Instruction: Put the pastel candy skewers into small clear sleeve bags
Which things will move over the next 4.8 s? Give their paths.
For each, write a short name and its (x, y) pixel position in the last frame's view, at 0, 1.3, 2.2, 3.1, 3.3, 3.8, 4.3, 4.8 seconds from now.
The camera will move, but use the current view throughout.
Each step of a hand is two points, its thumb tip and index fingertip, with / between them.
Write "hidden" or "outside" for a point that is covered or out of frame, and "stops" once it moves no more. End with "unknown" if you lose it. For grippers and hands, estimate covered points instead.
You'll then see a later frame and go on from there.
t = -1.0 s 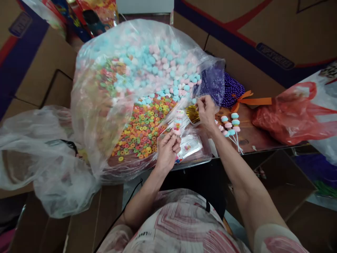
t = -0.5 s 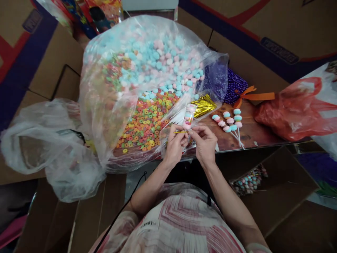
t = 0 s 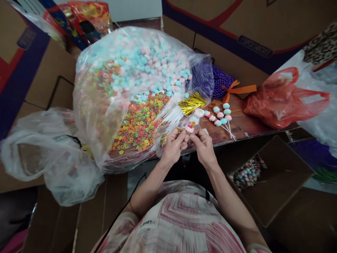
pastel candy skewer in clear sleeve: (193, 122) (198, 123) (203, 131) hidden hidden hidden hidden hidden
gold twist tie: (183, 130) (195, 135) (207, 151) hidden hidden hidden hidden hidden
left hand: (190, 129)/(186, 134) (199, 134)/(193, 137) (213, 145)/(211, 143) (178, 132)/(178, 132) (179, 128)/(177, 131) (194, 130)/(190, 131) (198, 130)/(191, 132) (195, 131)/(190, 133)
right hand: (190, 134)/(190, 137) (196, 138)/(191, 139) (211, 148)/(206, 150) (203, 147)/(200, 144) (192, 144)/(187, 142) (194, 137)/(194, 139) (200, 135)/(198, 137) (199, 134)/(198, 137)

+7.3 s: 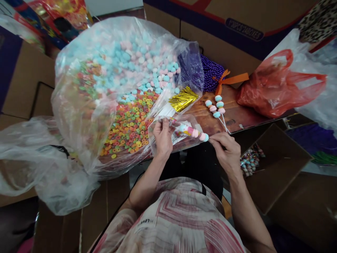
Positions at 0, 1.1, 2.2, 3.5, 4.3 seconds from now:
pastel candy skewer: (196, 134) (184, 124) (156, 113) (170, 117) (186, 121)
small clear printed sleeve bag: (181, 128) (183, 123) (157, 112) (171, 115) (187, 119)
gold twist tie: hidden hidden (173, 101) (170, 130) (182, 137)
left hand: (167, 115)/(167, 123) (188, 129)/(188, 129) (162, 122)/(164, 126) (172, 129)/(167, 130) (184, 133)/(178, 137)

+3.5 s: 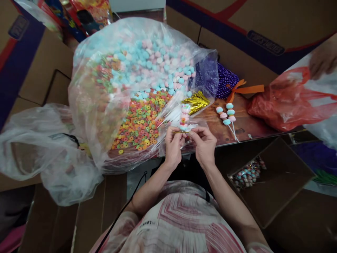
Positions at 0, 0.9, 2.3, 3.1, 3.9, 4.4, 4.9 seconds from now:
pastel candy skewer: (184, 120) (202, 126) (201, 123) (200, 133) (268, 156) hidden hidden
small clear printed sleeve bag: (184, 118) (202, 124) (202, 122) (200, 133) (270, 155) hidden hidden
gold twist tie: (182, 132) (194, 141) (197, 136) (205, 138) (256, 161) hidden hidden
left hand: (184, 132)/(178, 132) (198, 138)/(190, 141) (203, 135)/(196, 137) (193, 127)/(197, 137) (184, 141)/(185, 132) (181, 130)/(184, 132) (195, 131)/(195, 131)

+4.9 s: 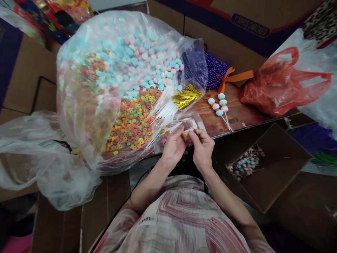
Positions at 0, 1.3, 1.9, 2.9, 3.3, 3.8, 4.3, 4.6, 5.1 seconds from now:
pastel candy skewer: (224, 104) (224, 104) (224, 104) (225, 104) (227, 104) (215, 130) (211, 133) (209, 135) (209, 135)
small clear printed sleeve bag: (185, 131) (195, 128) (192, 128) (195, 125) (189, 123) (187, 121) (186, 122) stops
left hand: (187, 124)/(187, 124) (191, 125)/(186, 129) (190, 123)/(185, 127) (183, 114)/(181, 120) (177, 110)/(177, 120) (174, 109)/(175, 118) (172, 110)/(172, 118) (174, 111)/(172, 120) (172, 111)/(170, 121)
right hand: (190, 132)/(189, 135) (206, 127)/(208, 141) (201, 130)/(206, 141) (222, 114)/(219, 125) (233, 115)/(228, 118) (229, 141)/(226, 142) (227, 144)/(225, 145) (225, 145)/(223, 146) (224, 144)/(223, 146)

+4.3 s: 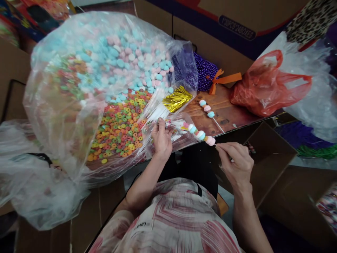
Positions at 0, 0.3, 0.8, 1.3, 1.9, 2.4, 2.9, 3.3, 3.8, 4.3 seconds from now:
pastel candy skewer: (202, 136) (200, 138) (200, 138) (200, 139) (198, 137) (192, 136) (186, 134) (184, 133) (182, 134) (179, 129)
left hand: (161, 114)/(163, 121) (163, 115)/(162, 123) (161, 115)/(160, 125) (163, 115)/(162, 125) (169, 117)/(165, 126) (170, 118)/(167, 124) (182, 124)/(180, 126) (185, 124)/(184, 127) (175, 118)/(181, 124) (183, 124)/(185, 130)
right hand: (218, 146)/(216, 148) (216, 147)/(214, 149) (215, 147)/(214, 149) (215, 147)/(214, 149) (213, 146)/(213, 148) (207, 146)/(204, 148) (200, 146)/(196, 149) (194, 146)/(192, 150) (193, 145)/(193, 150) (190, 141)/(188, 147)

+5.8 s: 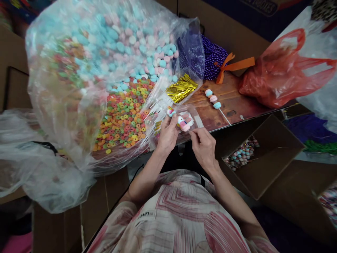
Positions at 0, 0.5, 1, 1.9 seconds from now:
pastel candy skewer: (180, 121) (174, 117) (171, 111) (167, 112)
small clear printed sleeve bag: (175, 116) (172, 115) (169, 109) (165, 110)
right hand: (191, 131)/(190, 137) (190, 138)/(189, 144) (185, 135)/(184, 142) (180, 134)/(180, 141)

